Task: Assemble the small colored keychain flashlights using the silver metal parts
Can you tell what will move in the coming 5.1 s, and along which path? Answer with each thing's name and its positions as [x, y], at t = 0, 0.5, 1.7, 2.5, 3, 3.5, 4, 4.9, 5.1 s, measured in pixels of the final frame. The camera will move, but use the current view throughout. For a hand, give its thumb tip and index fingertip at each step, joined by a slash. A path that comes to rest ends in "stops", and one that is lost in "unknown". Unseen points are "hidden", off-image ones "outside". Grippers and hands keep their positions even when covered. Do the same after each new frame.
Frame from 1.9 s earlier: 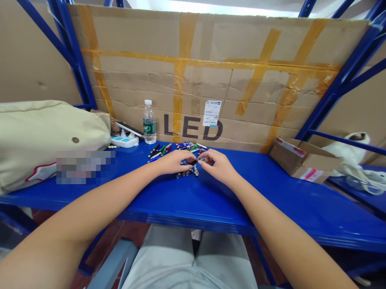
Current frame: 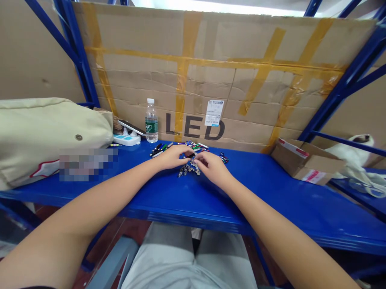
left hand: [190, 159]/[194, 156] [195, 161]/[199, 158] [196, 159]/[199, 157] [191, 153]/[192, 149] [193, 157]/[194, 154] [193, 159]/[195, 156] [199, 162]/[198, 161] [200, 158]/[194, 163] [200, 157]/[195, 163]
right hand: [196, 161]/[195, 162] [204, 156]/[204, 161] [203, 157]/[205, 164] [230, 154]/[228, 154] [216, 163]/[215, 162] unknown

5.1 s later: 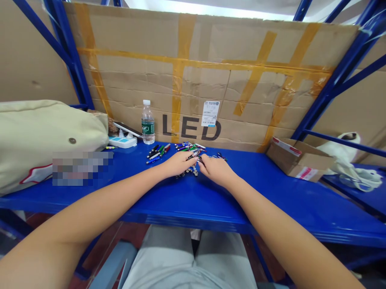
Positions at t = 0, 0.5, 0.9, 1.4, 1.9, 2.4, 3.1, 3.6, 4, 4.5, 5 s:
green keychain flashlight: hidden hidden hidden hidden hidden hidden hidden hidden [167, 147] [181, 155] [185, 161]
left hand: [198, 158]/[193, 164] [200, 163]/[195, 168] [199, 161]/[193, 166] [199, 164]/[191, 169] [200, 165]/[192, 171] [197, 157]/[192, 162] [190, 137]/[189, 129] [165, 154]/[163, 153] [165, 152]/[167, 146] [184, 159]/[187, 156] [186, 164]/[190, 162]
right hand: [199, 164]/[200, 162] [203, 157]/[204, 163] [203, 157]/[203, 163] [201, 162]/[203, 163] [202, 159]/[203, 164] [203, 158]/[205, 164] [212, 156]/[210, 160] [210, 160]/[212, 165] [214, 160]/[214, 164] [212, 169]/[213, 169] [212, 171]/[212, 170]

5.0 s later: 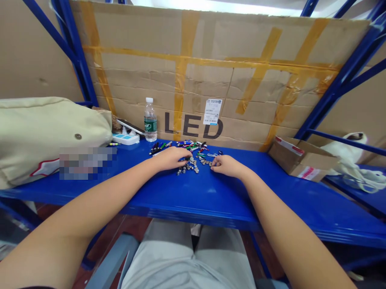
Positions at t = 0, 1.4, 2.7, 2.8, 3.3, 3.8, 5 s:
right hand: [213, 168]/[213, 168] [202, 162]/[202, 161] [201, 162]/[200, 160] [201, 162]/[199, 160] [203, 166]/[202, 165] [198, 170]/[198, 171] [200, 159]/[201, 159]

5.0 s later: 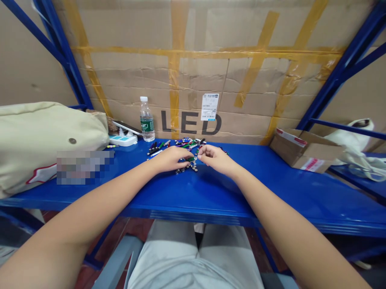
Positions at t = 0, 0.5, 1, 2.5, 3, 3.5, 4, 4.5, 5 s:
green keychain flashlight: [190, 159] [189, 156] [189, 156] [190, 157] [189, 153] [184, 153] [184, 154] [188, 156] [192, 156]
left hand: [189, 163]/[193, 159] [188, 161]/[192, 156] [188, 160]/[192, 155] [188, 161]/[192, 159] [185, 158]/[189, 155] [183, 157]/[187, 154] [183, 158]/[186, 154] [188, 161]/[191, 157] [190, 158]/[193, 156]

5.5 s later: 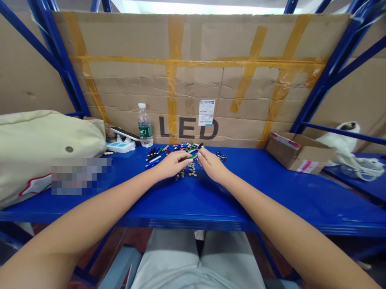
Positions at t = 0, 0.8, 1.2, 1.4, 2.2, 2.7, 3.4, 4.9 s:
right hand: [198, 153]/[201, 160] [198, 158]/[200, 165] [198, 158]/[200, 164] [197, 159]/[200, 165] [197, 160]/[199, 167] [197, 160]/[200, 168] [197, 156]/[196, 165] [198, 162]/[200, 163]

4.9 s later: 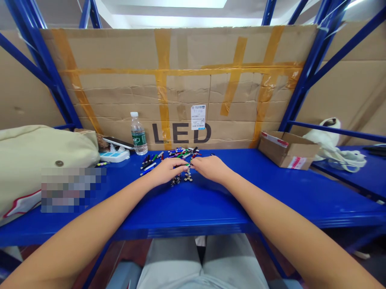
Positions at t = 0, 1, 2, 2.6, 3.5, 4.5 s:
right hand: [193, 167]/[195, 167] [189, 162]/[196, 172] [191, 167]/[196, 172] [190, 160]/[194, 170] [191, 162]/[195, 168] [217, 162]/[217, 160]

